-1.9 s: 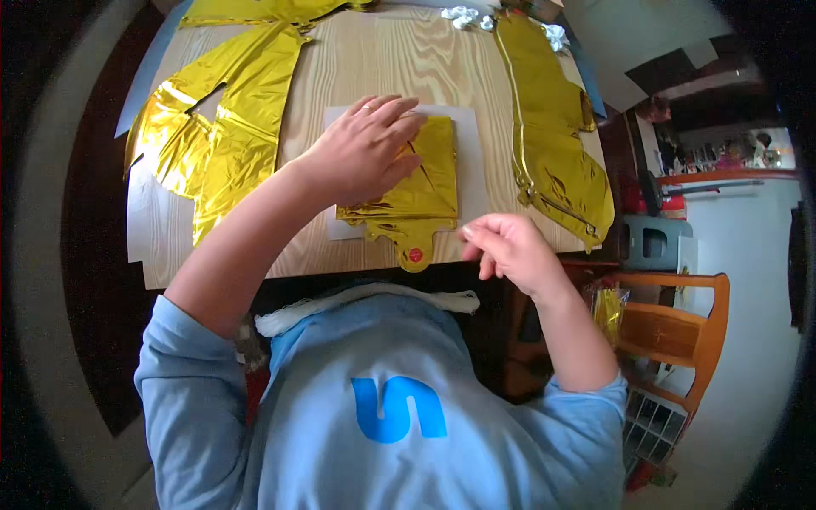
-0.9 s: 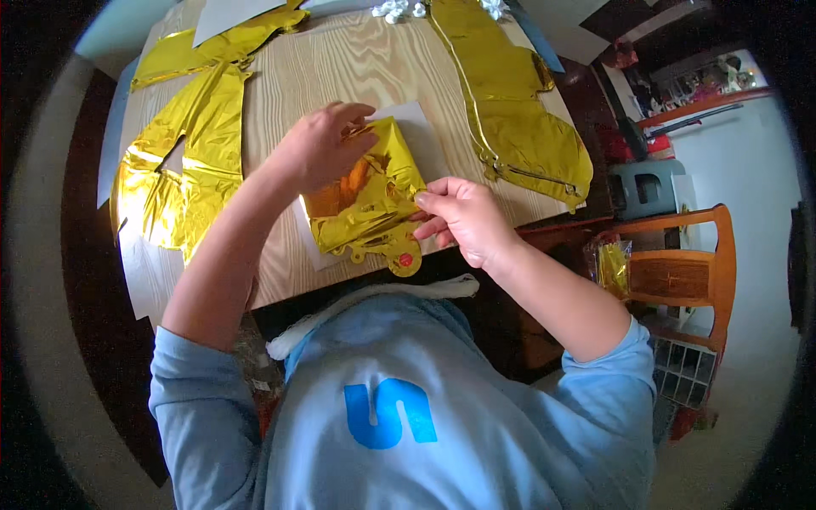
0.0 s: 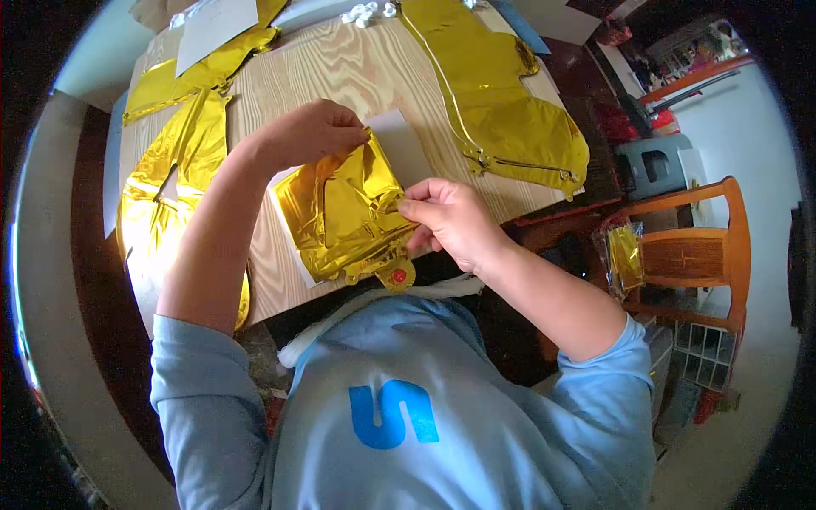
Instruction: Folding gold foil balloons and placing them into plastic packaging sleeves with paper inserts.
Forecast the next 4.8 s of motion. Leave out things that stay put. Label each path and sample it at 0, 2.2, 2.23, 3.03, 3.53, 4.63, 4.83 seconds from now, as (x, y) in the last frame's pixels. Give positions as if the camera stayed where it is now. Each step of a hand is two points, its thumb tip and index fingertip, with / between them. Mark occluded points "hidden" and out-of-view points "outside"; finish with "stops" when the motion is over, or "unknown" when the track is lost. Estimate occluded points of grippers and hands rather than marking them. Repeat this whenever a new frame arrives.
left hand: (367, 138)/(357, 146) (365, 121)/(353, 118) (363, 122)/(353, 119) (363, 125)/(355, 114) (378, 204)/(357, 146) (331, 148)/(321, 136) (334, 151)/(321, 137)
right hand: (400, 203)/(398, 206) (404, 189)/(410, 184) (406, 190)/(409, 182) (386, 201)/(375, 159) (387, 200)/(376, 157) (345, 204)/(355, 139) (349, 206)/(359, 141)

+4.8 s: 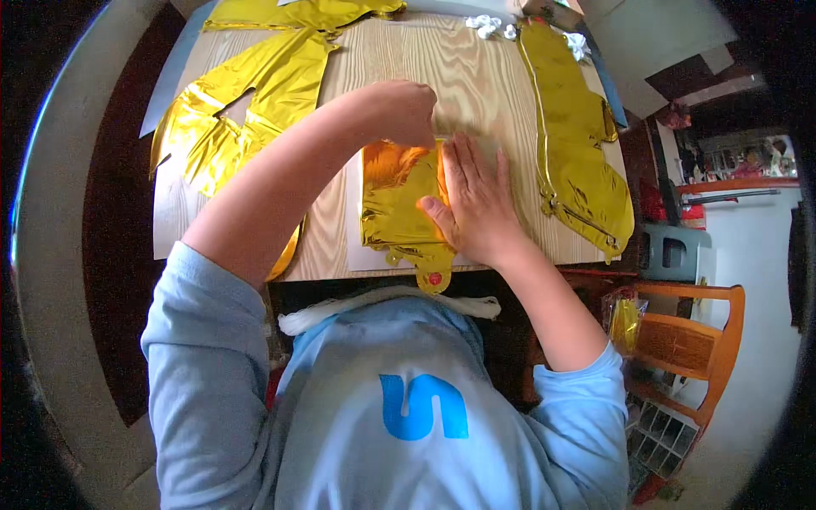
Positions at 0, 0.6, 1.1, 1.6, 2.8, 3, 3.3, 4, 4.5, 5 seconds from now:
folded gold foil balloon: (408, 200) (408, 200) (414, 211) (427, 228) (421, 222) stops
white paper insert card: (423, 199) (423, 201) (433, 217) (438, 224) (432, 217) stops
left hand: (424, 141)/(413, 123) (415, 152)/(390, 135) (411, 154)/(406, 149) (395, 176)/(387, 145) (397, 280)/(408, 238) (417, 274)/(433, 248) (438, 293)/(448, 254) (390, 308)/(404, 274) (371, 277)/(393, 253) (373, 274)/(395, 256)
right hand: (424, 198)/(453, 142) (426, 199)/(451, 143) (433, 211)/(461, 152) (445, 228)/(469, 166) (441, 226)/(463, 164) stops

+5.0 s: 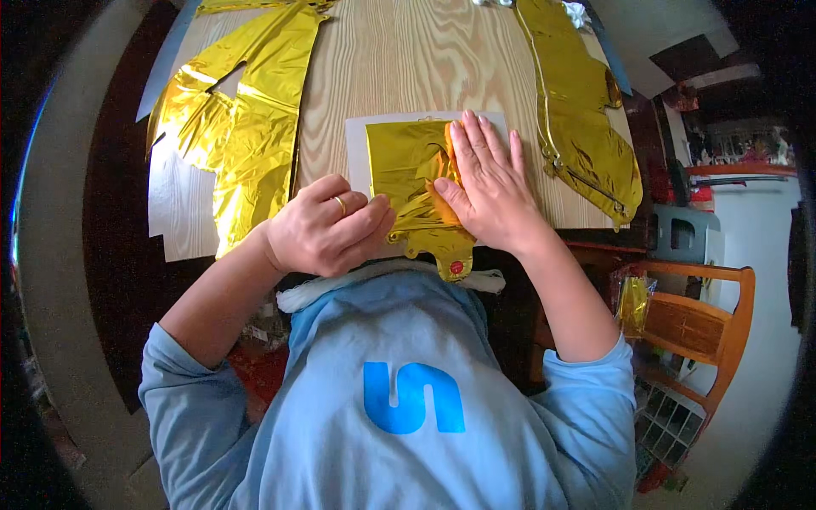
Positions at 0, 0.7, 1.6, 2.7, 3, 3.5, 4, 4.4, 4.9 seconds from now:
folded gold foil balloon: (414, 182) (416, 180) (415, 177) (420, 178) (420, 178) (420, 178) (424, 181) (438, 176) (445, 178)
white paper insert card: (426, 178) (426, 178) (426, 178) (426, 178) (426, 178) (426, 178) (428, 178) (438, 174) (444, 173)
left hand: (365, 236)/(387, 216) (372, 221)/(384, 202) (364, 225)/(373, 210) (435, 194)/(395, 124) (381, 146)/(354, 100) (435, 189)/(412, 128) (420, 184)/(412, 128) (409, 184)/(407, 126) (396, 176)/(395, 118)

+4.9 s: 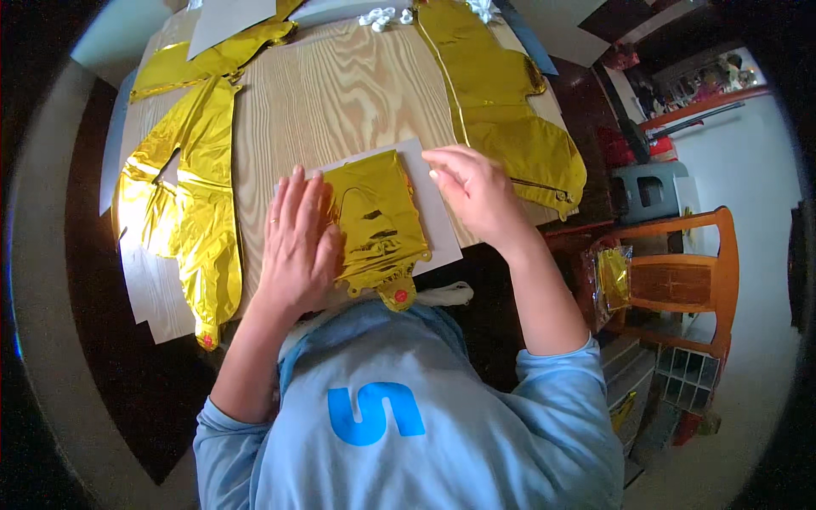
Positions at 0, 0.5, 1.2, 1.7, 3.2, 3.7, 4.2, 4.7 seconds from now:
folded gold foil balloon: (372, 221) (357, 196) (359, 200) (352, 197) (350, 191) stops
white paper insert card: (374, 214) (357, 189) (359, 194) (359, 194) (359, 194) (358, 192) (356, 192) (351, 185)
left hand: (328, 230)/(314, 176) (309, 200)/(296, 153) (322, 193)/(311, 146) (311, 151)/(313, 127) (304, 140)/(312, 128) (305, 142)/(315, 131) (305, 138)/(309, 129) (306, 134)/(310, 124)
right hand: (436, 173)/(427, 155) (414, 162)/(409, 138) (396, 133)/(388, 133) (385, 124)/(376, 124) (386, 148)/(380, 150) (386, 149)/(380, 151) (388, 147)/(384, 151) (391, 146)/(387, 151)

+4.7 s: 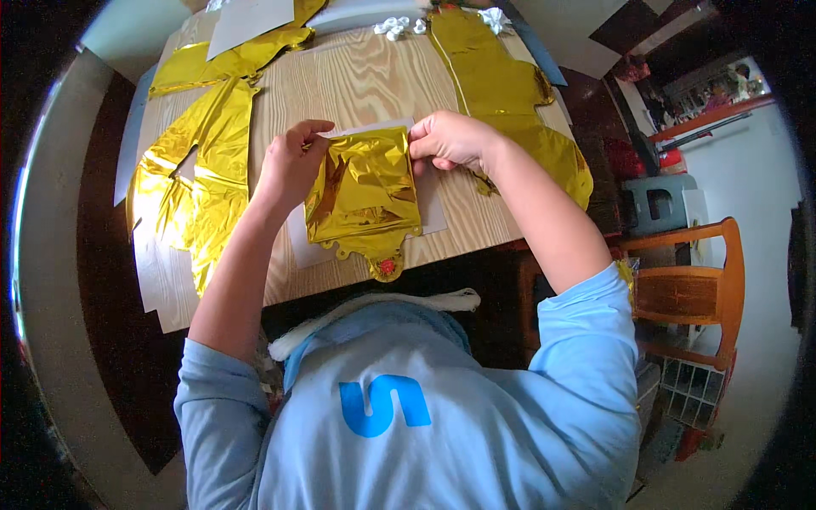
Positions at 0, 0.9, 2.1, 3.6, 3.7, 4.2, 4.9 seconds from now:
left hand: (321, 138)/(325, 128) (391, 185)/(386, 138) (403, 191)/(391, 136) (385, 179)/(376, 132) (385, 178)/(376, 131) (378, 187)/(373, 141) (372, 173)/(367, 134)
right hand: (403, 152)/(398, 156) (407, 152)/(426, 148) (429, 150)/(421, 145) (485, 71)/(481, 76) (500, 43)/(504, 41) (483, 22)/(488, 24) (403, 117)/(407, 114)

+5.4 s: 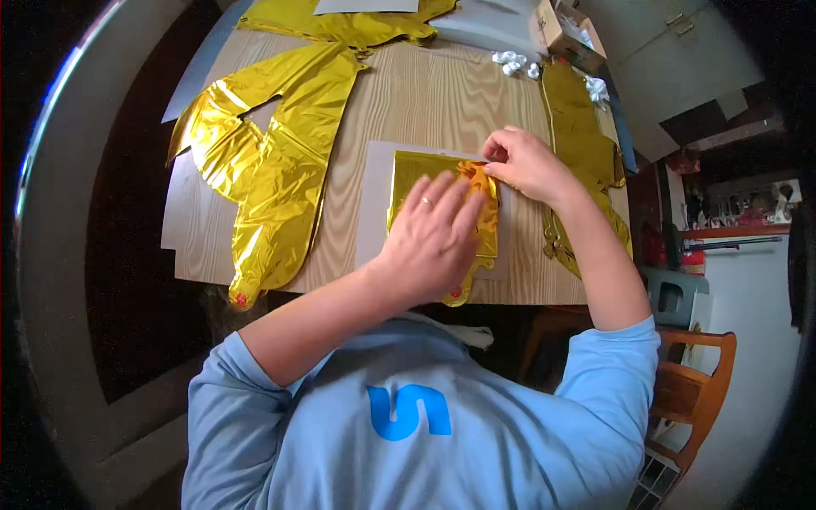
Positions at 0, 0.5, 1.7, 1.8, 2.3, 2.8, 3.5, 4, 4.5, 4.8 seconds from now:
left hand: (471, 241)/(477, 190) (459, 215)/(440, 157) unknown
right hand: (491, 166)/(494, 156) (498, 163)/(493, 159) (489, 175)/(484, 181) (487, 177)/(483, 184) (482, 183)/(480, 188) (485, 193)/(478, 197) (486, 201)/(481, 206) (490, 202)/(489, 210) (540, 146)/(545, 152) (594, 96)/(600, 89)

